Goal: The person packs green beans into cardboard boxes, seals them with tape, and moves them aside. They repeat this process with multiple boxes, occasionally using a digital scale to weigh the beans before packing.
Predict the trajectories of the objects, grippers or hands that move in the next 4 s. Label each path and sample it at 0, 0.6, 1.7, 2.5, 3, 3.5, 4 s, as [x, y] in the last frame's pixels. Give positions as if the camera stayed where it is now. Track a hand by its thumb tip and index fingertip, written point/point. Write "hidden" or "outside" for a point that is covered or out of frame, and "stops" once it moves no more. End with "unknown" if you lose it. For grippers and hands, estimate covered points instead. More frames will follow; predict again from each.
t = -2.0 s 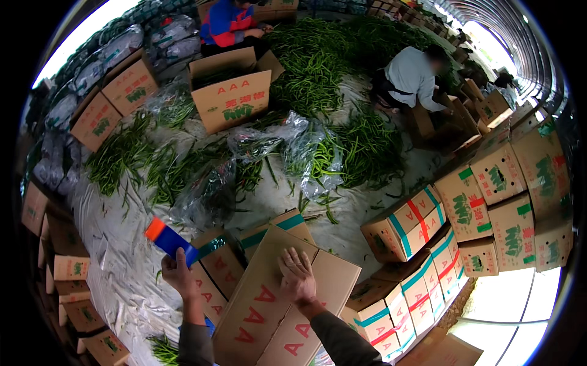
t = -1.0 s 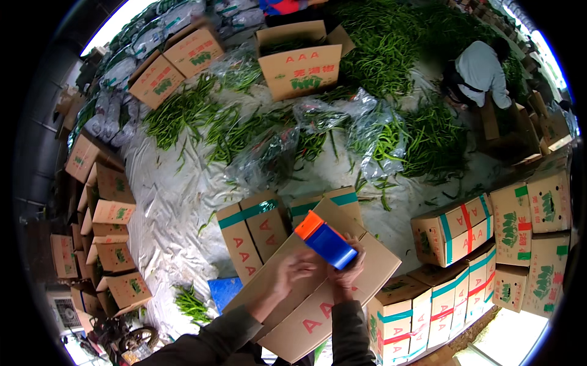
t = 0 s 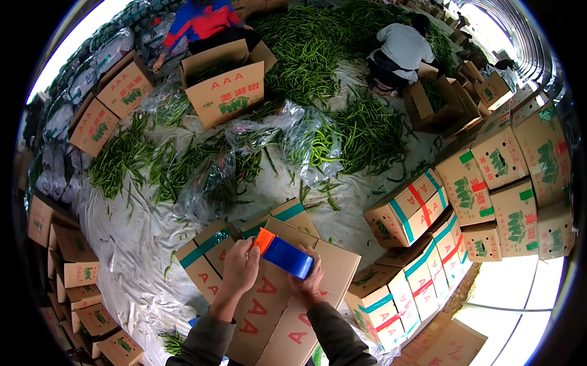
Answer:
blue and orange tape dispenser: [283, 254] [290, 252] [312, 248] [296, 249] [316, 252] [400, 286] [360, 271]
left hand: [258, 246]/[257, 247] [254, 236]/[262, 237] [258, 216]/[261, 216] [300, 310]/[271, 291] [299, 305]/[270, 283] [296, 307]/[265, 286] [288, 316]/[258, 297]
right hand: [295, 261]/[306, 252] [297, 261]/[311, 252] [326, 256]/[339, 252] [309, 258]/[322, 251] [334, 262]/[339, 246] [408, 291]/[414, 281] [354, 277]/[362, 273]

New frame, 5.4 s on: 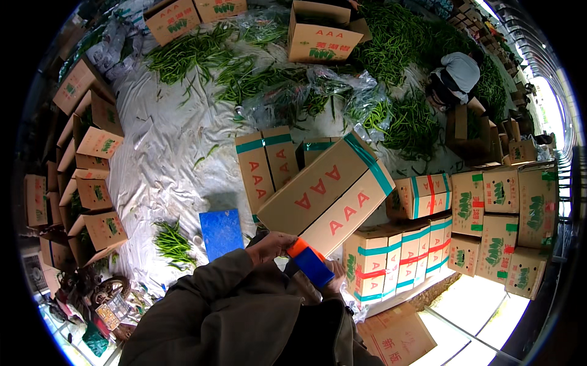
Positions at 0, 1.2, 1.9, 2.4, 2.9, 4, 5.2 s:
blue and orange tape dispenser: [310, 263] [302, 241] [303, 241] [324, 265] [343, 280] [341, 214] [332, 196]
left hand: [294, 237]/[300, 240] [267, 187]/[264, 188] [276, 233]/[278, 235] [273, 233]/[275, 231] [272, 234]/[273, 232] [224, 236]/[222, 239] [202, 262]/[203, 260]
right hand: [317, 264]/[324, 263] [313, 255]/[319, 252] [307, 254]/[315, 252] [333, 273]/[338, 274] [345, 284]/[347, 284] [343, 214]/[340, 213] [258, 153]/[259, 156]

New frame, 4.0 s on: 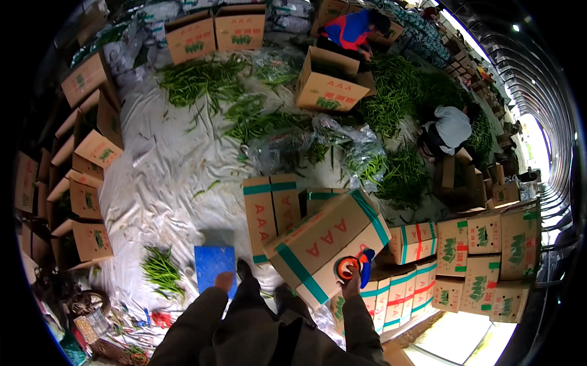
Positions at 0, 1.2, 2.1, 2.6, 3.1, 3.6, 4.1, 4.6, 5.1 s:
blue and orange tape dispenser: [354, 267] [348, 251] [348, 251] [348, 251] [348, 251] [348, 251] hidden hidden hidden
digital scale with blue platform: [215, 267] [215, 267] [215, 267] [215, 267] [215, 267] [224, 294] [197, 278] [163, 236] [149, 198]
left hand: [234, 275]/[231, 278] [205, 296]/[207, 295] [166, 260]/[170, 257] [235, 294]/[233, 283] [254, 336]/[248, 324] [254, 330]/[245, 336] [218, 308]/[204, 311] [150, 280]/[143, 271] [124, 220]/[126, 221]
right hand: [352, 267]/[349, 265] [282, 205]/[282, 207] [207, 124]/[208, 123] [152, 173]/[154, 172] [164, 174]/[165, 171] [190, 163]/[190, 160] [196, 168]/[199, 166] [198, 127]/[200, 126] [212, 111]/[215, 113]

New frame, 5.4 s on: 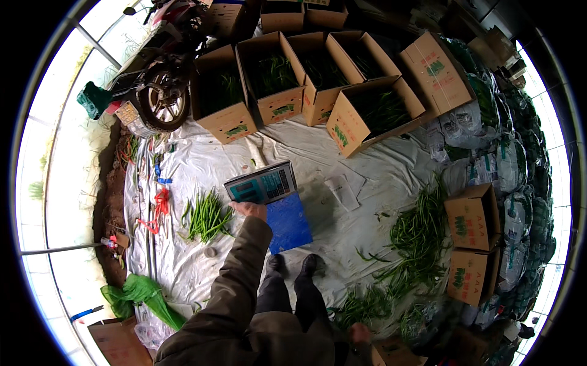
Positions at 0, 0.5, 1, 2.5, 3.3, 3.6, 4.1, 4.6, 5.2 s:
digital scale with blue platform: [282, 207] [265, 203] stops
open cardboard box of green beans: [376, 114] [376, 114] [376, 114] [376, 114] [376, 114] [376, 114] [376, 114] [366, 128] [366, 148]
left hand: [236, 198]/[243, 188] [219, 177]/[231, 168] [221, 178]/[232, 168] [238, 155]/[228, 140] [336, 178]/[334, 180] [342, 134]/[338, 136] [324, 113]/[325, 111] [326, 107]/[333, 113] [312, 139]/[323, 145]
right hand: [351, 326]/[348, 330] [320, 333]/[326, 335] [329, 314]/[334, 315] [318, 274]/[317, 275] [406, 227]/[406, 230] [401, 181]/[403, 185] [405, 127]/[409, 128] [400, 138]/[407, 143] [400, 153]/[409, 154]

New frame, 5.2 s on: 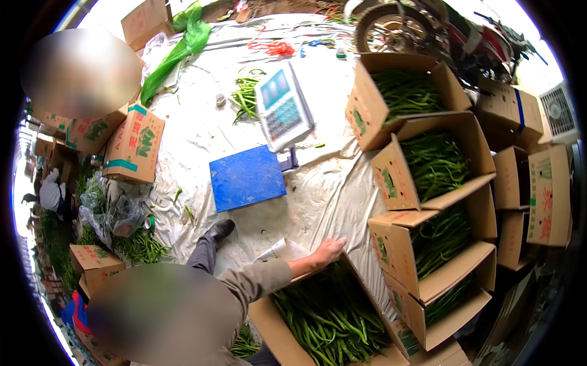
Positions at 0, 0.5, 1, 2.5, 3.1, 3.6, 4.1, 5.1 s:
open cardboard box of green beans: [328, 316] [235, 273] [217, 187] stops
bunch of green beans: hidden hidden hidden hidden hidden [201, 172] [182, 155] [171, 161]
left hand: [342, 237]/[330, 254] [220, 168]/[208, 188] [232, 88]/[221, 106] [136, 220]/[134, 225] [120, 185]/[120, 193] [122, 170]/[120, 178] [123, 159]/[124, 166] [176, 159]/[181, 155]
right hand: [320, 357]/outside [262, 341]/[261, 357] [215, 265]/[213, 281] [217, 284]/[216, 293] [188, 171]/[207, 149] [198, 166]/[204, 159] [188, 150]/[192, 143] [176, 163]/[188, 154]

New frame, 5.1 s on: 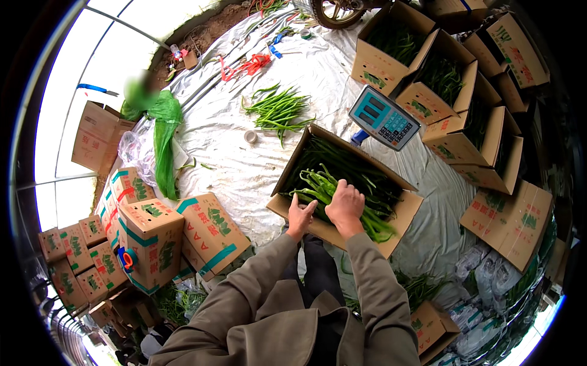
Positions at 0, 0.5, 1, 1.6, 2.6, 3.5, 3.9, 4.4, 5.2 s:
bunch of green beans: [341, 200] [355, 219] [357, 253] [278, 133] [280, 93] [298, 107] stops
bunch of green beans: hidden hidden hidden hidden hidden hidden [326, 160] [332, 160] [338, 148]
left hand: [314, 201]/[305, 196] [330, 189]/[321, 182] [343, 182]/[338, 182] [269, 133]/[284, 132] [233, 171]/[235, 168] [319, 176]/[335, 165] [324, 158]/[336, 148] [327, 159]/[342, 149] [316, 156]/[326, 148]
right hand: [334, 200]/[341, 187] [345, 224]/[362, 208] [348, 253]/[365, 240] [271, 136]/[283, 130] [271, 97]/[290, 109] [327, 211]/[323, 210] [299, 213]/[300, 214] [297, 210]/[299, 212] [338, 192]/[341, 191]

